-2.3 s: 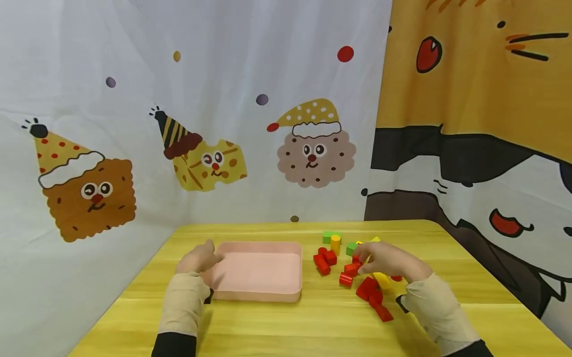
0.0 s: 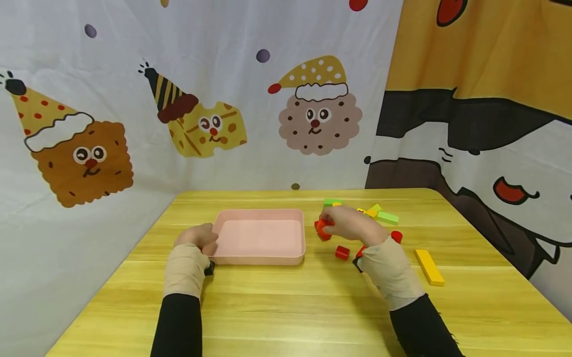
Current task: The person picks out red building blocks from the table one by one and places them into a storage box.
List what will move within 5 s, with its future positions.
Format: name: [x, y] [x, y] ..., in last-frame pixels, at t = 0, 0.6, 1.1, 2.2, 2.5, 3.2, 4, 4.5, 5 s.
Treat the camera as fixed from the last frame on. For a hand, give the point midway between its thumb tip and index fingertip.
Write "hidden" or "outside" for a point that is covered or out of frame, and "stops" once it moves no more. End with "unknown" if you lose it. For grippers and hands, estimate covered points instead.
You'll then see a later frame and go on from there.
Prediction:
red cube block: [326, 226] [303, 228] [293, 244] [293, 252] stops
red cylinder block: [342, 253] [342, 253] [342, 253] [342, 253] [342, 253] [342, 253] [344, 249] [342, 244] [333, 235]
right hand: [324, 229] [302, 233] [294, 247] [295, 244] [314, 235] [344, 244] [348, 251] [345, 248] [335, 241]

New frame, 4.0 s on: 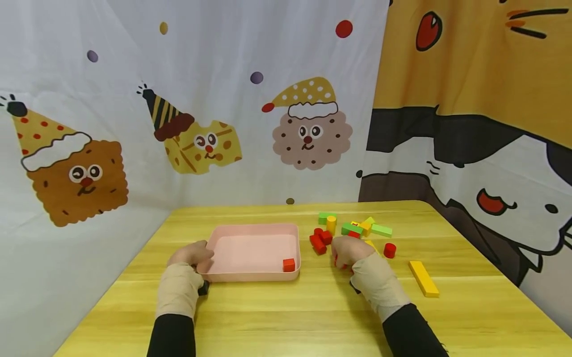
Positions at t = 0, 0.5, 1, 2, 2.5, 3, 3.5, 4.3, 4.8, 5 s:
red cylinder block: [338, 260] [336, 254] [327, 246] [291, 243] [281, 247] [275, 255] [273, 264] stops
right hand: [343, 263] [340, 259] [330, 252] [289, 246] [280, 251] [274, 258] [273, 267] [276, 264] [290, 242] [299, 237]

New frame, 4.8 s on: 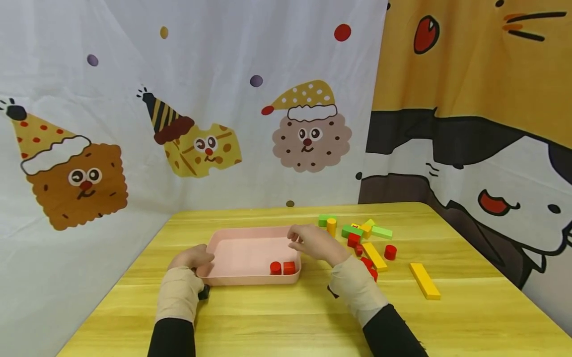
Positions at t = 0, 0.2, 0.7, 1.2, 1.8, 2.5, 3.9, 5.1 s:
red cylinder block: [321, 251] [321, 251] [321, 251] [320, 250] [320, 253] [320, 254] [310, 249] [291, 253]
right hand: [291, 244] [299, 239] [317, 243] [319, 249] [320, 255] [320, 257] [310, 252] [290, 254]

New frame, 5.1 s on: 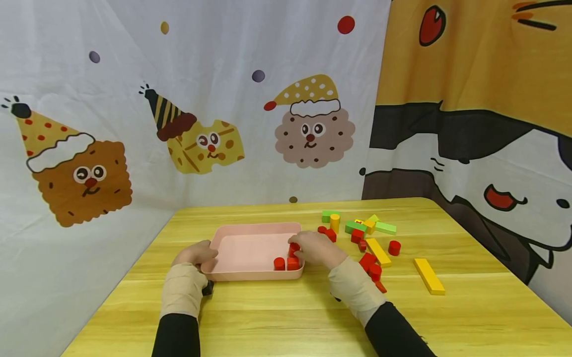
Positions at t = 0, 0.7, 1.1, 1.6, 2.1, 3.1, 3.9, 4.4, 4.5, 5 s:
red cube block: [331, 235] [331, 235] [331, 235] [331, 235] [331, 235] [331, 242] [327, 233] [318, 230] [314, 231] [294, 235]
right hand: [293, 250] [293, 252] [293, 248] [304, 236] [323, 234] [332, 242] [327, 235] [315, 231] [312, 231] [295, 240]

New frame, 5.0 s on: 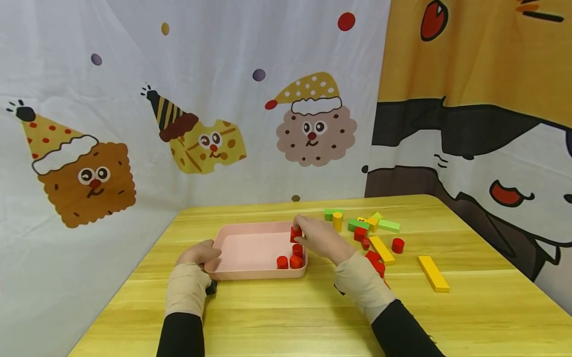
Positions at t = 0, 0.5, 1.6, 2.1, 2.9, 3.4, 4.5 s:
red cube block: [296, 234] [287, 239] [286, 252] stops
right hand: [297, 239] [289, 246] [287, 255] [292, 244] [317, 225] [321, 234] [322, 243]

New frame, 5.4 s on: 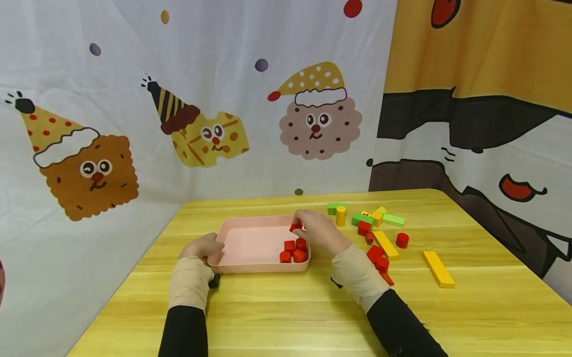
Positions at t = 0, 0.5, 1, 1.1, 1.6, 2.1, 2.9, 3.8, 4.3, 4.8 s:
small red wedge block: [295, 227] [279, 241] [276, 249] [273, 251] [272, 258] stops
right hand: [295, 231] [282, 246] [277, 254] [275, 256] [275, 263] [275, 264] [302, 230] [324, 232] [329, 237] [331, 237]

